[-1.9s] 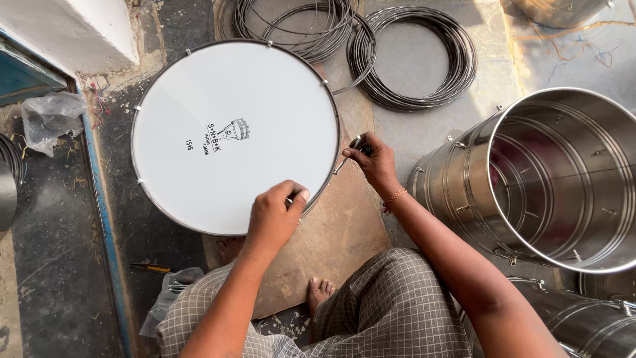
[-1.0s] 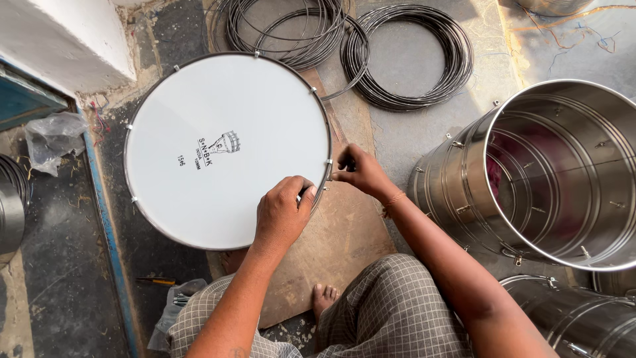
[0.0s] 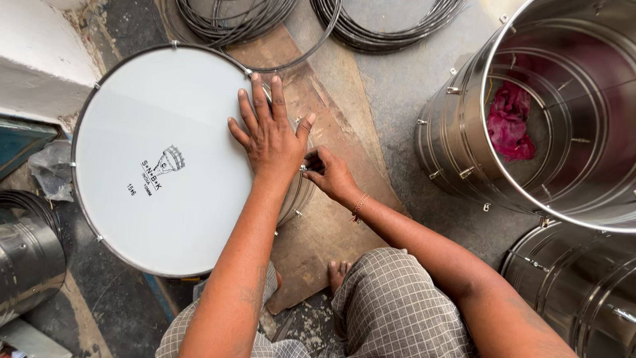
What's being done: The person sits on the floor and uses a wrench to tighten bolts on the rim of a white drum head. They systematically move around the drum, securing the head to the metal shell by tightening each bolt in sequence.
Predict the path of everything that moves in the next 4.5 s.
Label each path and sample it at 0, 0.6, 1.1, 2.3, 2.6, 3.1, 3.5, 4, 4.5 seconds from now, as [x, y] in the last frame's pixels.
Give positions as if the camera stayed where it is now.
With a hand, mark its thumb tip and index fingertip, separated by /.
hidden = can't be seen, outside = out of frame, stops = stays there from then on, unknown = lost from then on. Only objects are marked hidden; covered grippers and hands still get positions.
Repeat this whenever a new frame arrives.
steel drum with white head: [181, 161] [190, 163] [184, 163] [183, 164] [185, 163] [182, 167] [198, 187] stops
left hand: [314, 119]/[275, 79] [313, 121]/[279, 81] [310, 123]/[276, 84] [306, 122]/[276, 87] [308, 120]/[278, 87] [290, 121]/[253, 87] [84, 279]/[92, 278] [238, 280]/[237, 278] [230, 305]/[232, 304]
right hand: [305, 175]/[309, 159] [307, 172]/[307, 151] [300, 186]/[301, 158] [303, 183]/[304, 161] [299, 173]/[296, 160] [313, 184]/[301, 165] [385, 231]/[368, 217] [351, 266]/[352, 256] [345, 278]/[351, 266]

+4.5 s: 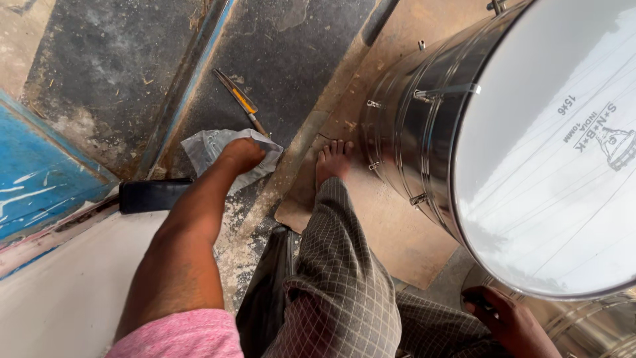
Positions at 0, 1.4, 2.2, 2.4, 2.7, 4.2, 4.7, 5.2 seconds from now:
bunch of silver hook bolts: [248, 154] [581, 50] [571, 115] [556, 113] [610, 100] stops
silver hook bolt: hidden hidden hidden hidden [595, 170] [628, 182] [616, 199] outside
left hand: [251, 158]/[250, 159] [522, 87]/[515, 54] [574, 111]/[577, 72] [560, 105]/[561, 73] [577, 178]/[580, 170] outside/[622, 200] outside/[621, 223] outside/[618, 210]
right hand: [467, 308]/[467, 299] [483, 306]/[480, 291] [457, 303]/[459, 293] [453, 299]/[456, 290] [580, 276]/[579, 263] [596, 229]/[613, 213] [558, 230]/[580, 228] [598, 254]/[594, 237]

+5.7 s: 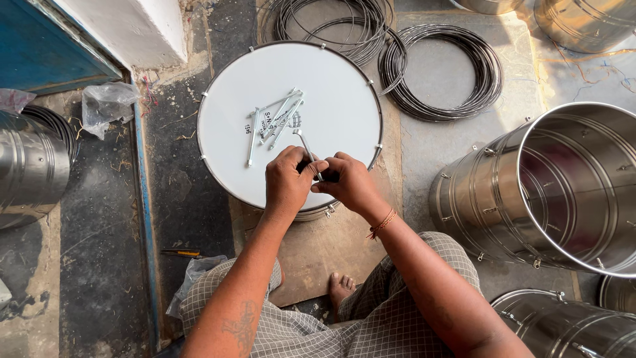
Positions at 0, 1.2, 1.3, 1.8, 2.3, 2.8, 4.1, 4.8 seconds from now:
steel drum with white head: [289, 129] [290, 132] [289, 130] [287, 117] [285, 117] [290, 113] stops
silver hook bolt: [308, 153] [382, 181] [373, 182] [386, 120] [372, 168] [367, 172] [367, 159] [361, 164]
left hand: [326, 162]/[311, 166] [202, 141]/[188, 139] [203, 150]/[195, 155] [227, 171]/[221, 179] [226, 173]/[220, 181] [340, 198]/[345, 148] [340, 183]/[357, 152] [338, 182]/[356, 150]
right hand: [311, 188]/[324, 174] [378, 160]/[387, 171] [368, 167]/[377, 176] [378, 117]/[393, 122] [366, 174]/[375, 168] [361, 173]/[368, 171] [377, 150]/[375, 155] [356, 169]/[366, 161]

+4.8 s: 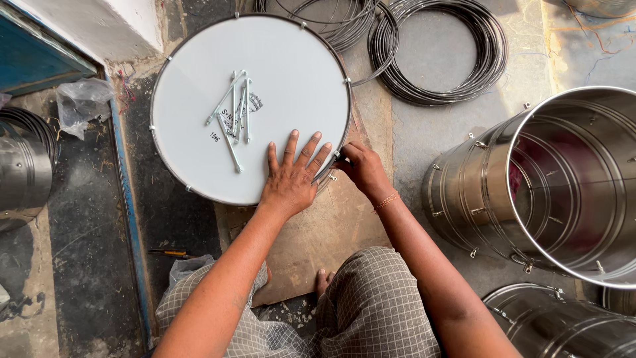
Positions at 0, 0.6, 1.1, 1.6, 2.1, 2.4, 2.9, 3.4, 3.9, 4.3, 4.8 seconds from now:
left hand: [310, 179]/[328, 145] [352, 135]/[344, 107] [369, 124]/[349, 83] [367, 125]/[349, 85] [366, 125]/[349, 85] [363, 125]/[347, 83] [362, 127]/[349, 84] [361, 127]/[348, 84] [364, 124]/[348, 83] [357, 120]/[338, 84] [153, 142]/[145, 144]
right hand: [331, 165]/[341, 156] [345, 182]/[348, 180] [335, 175]/[340, 169] [334, 173]/[344, 153] [340, 167]/[342, 147] [367, 145]/[371, 140] [334, 175]/[346, 155] [332, 171]/[337, 158] [332, 169]/[335, 158] [332, 179]/[333, 164] [233, 180]/[242, 168]

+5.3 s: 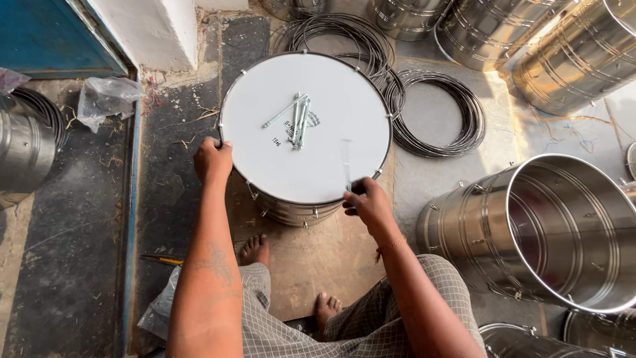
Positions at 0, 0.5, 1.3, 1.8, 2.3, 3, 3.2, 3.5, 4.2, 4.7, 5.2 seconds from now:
steel drum with white head: [305, 133] [301, 135] [301, 126] [301, 126] [301, 126] [301, 126] [301, 126] [301, 126] [301, 126] [301, 126] [299, 120]
silver hook bolt: [347, 167] [386, 130] [299, 141] [299, 139] [315, 148] [316, 149] [312, 144] [314, 147] [315, 148] [399, 157] [376, 169]
left hand: [229, 143]/[220, 146] [265, 192]/[254, 198] [320, 136]/[311, 144] [323, 137]/[315, 144] [337, 149]/[325, 154] [343, 150]/[330, 153] [341, 148]/[330, 150] [341, 150]/[329, 151] [339, 152]/[331, 156] [390, 156]/[373, 144] [373, 146]/[359, 141]
right hand: [345, 193]/[349, 191] [379, 153]/[384, 152] [337, 169]/[332, 155] [341, 164]/[335, 152] [332, 171]/[336, 163] [330, 175]/[338, 162] [334, 173]/[340, 162] [333, 174]/[342, 165] [346, 159]/[352, 154] [410, 146]/[415, 146] [381, 169]/[386, 163]

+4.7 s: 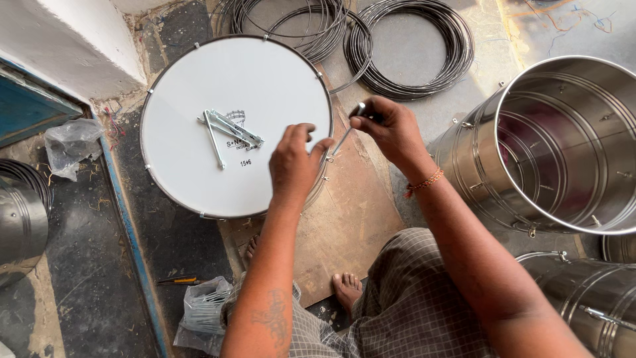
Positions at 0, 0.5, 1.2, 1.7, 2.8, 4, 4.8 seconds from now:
silver hook bolt: [346, 134] [334, 148] [326, 149] [324, 153] [325, 158] stops
left hand: [332, 140]/[312, 130] [310, 134]/[295, 133] [321, 151]/[314, 149] [320, 146]/[313, 146] [352, 112]/[325, 77] stops
right hand: [349, 123]/[356, 120] [335, 150]/[339, 142] [323, 154]/[333, 148] [325, 159]/[336, 149] [329, 164]/[334, 151] [332, 163]/[333, 143] [328, 169]/[338, 152]

